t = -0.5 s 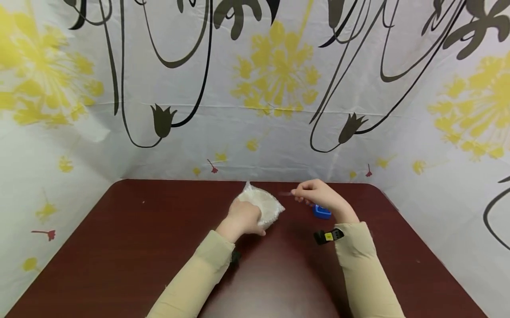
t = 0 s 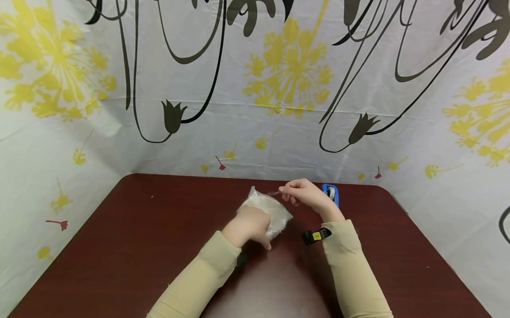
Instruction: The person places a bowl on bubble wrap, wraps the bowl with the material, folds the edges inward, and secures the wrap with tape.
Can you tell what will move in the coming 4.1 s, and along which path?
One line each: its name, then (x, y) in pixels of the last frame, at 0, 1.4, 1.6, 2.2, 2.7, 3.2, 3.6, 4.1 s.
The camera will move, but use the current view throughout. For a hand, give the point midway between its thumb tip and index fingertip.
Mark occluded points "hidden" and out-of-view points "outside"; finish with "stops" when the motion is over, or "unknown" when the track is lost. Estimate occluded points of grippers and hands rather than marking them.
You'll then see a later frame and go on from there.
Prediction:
left hand: (270, 242) (280, 201) (281, 202) (277, 201) (278, 200) (279, 198) (275, 194) (277, 191)
right hand: (287, 195) (284, 206) (284, 205) (283, 205) (282, 203) (283, 199) (282, 195) (286, 189)

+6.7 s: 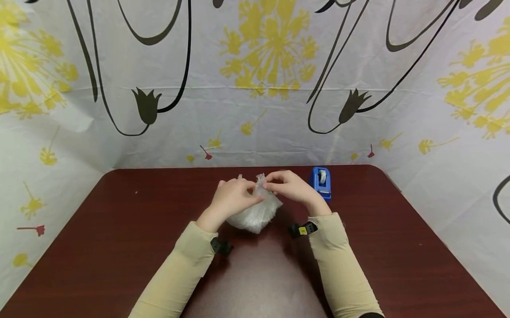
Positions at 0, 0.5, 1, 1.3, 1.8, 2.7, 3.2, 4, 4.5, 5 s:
clear bubble wrap sheet: (256, 208) (254, 202) (253, 212) (251, 211) (250, 210) (243, 212) (246, 226) (248, 217) (249, 225) (243, 224)
left hand: (265, 196) (258, 189) (250, 225) (246, 220) (242, 217) (226, 207) (255, 202) (240, 186) (252, 188) (201, 205)
right hand: (268, 185) (267, 180) (263, 192) (270, 194) (276, 197) (280, 189) (281, 187) (274, 181) (265, 200) unknown

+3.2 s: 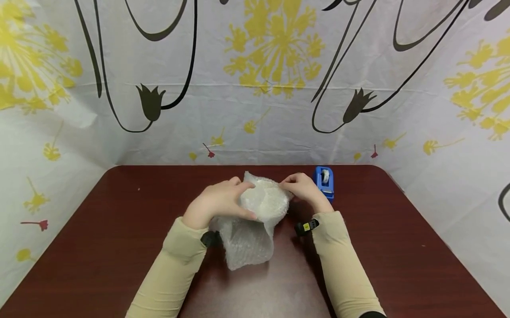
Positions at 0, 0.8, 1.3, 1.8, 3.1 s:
clear bubble wrap sheet: (249, 224) (251, 216) (252, 224) (246, 223) (257, 236)
left hand: (259, 201) (244, 184) (256, 187) (205, 203) (266, 197)
right hand: (285, 187) (278, 180) (268, 199) unknown

